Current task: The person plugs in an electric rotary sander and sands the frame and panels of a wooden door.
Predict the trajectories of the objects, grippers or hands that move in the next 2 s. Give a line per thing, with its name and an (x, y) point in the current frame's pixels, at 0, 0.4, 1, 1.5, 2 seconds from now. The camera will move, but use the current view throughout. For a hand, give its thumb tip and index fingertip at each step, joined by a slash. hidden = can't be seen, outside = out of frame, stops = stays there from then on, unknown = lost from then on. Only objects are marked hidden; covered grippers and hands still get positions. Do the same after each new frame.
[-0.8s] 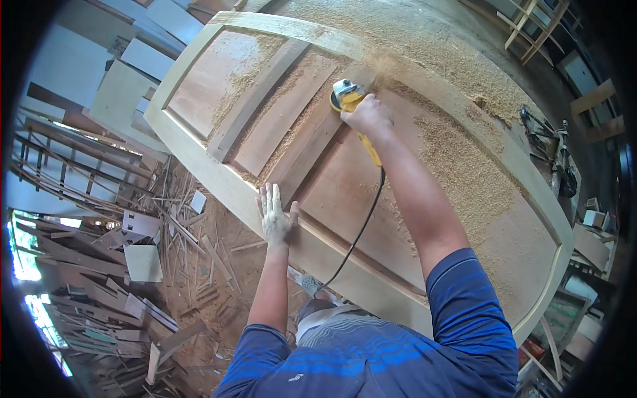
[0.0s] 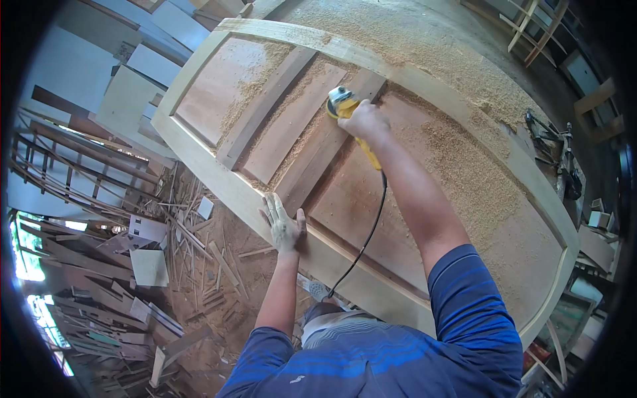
yellow electric rotary sander: (350, 112) (301, 174) (303, 170) (355, 103) (394, 79)
left hand: (300, 210)/(272, 194) (284, 220)/(253, 210) (292, 215)/(271, 198) (295, 214)/(279, 194) (294, 213)/(276, 193)
right hand: (342, 122)/(369, 109) (298, 188)/(320, 166) (303, 186)/(323, 163) (347, 111)/(373, 97) (380, 80)/(398, 79)

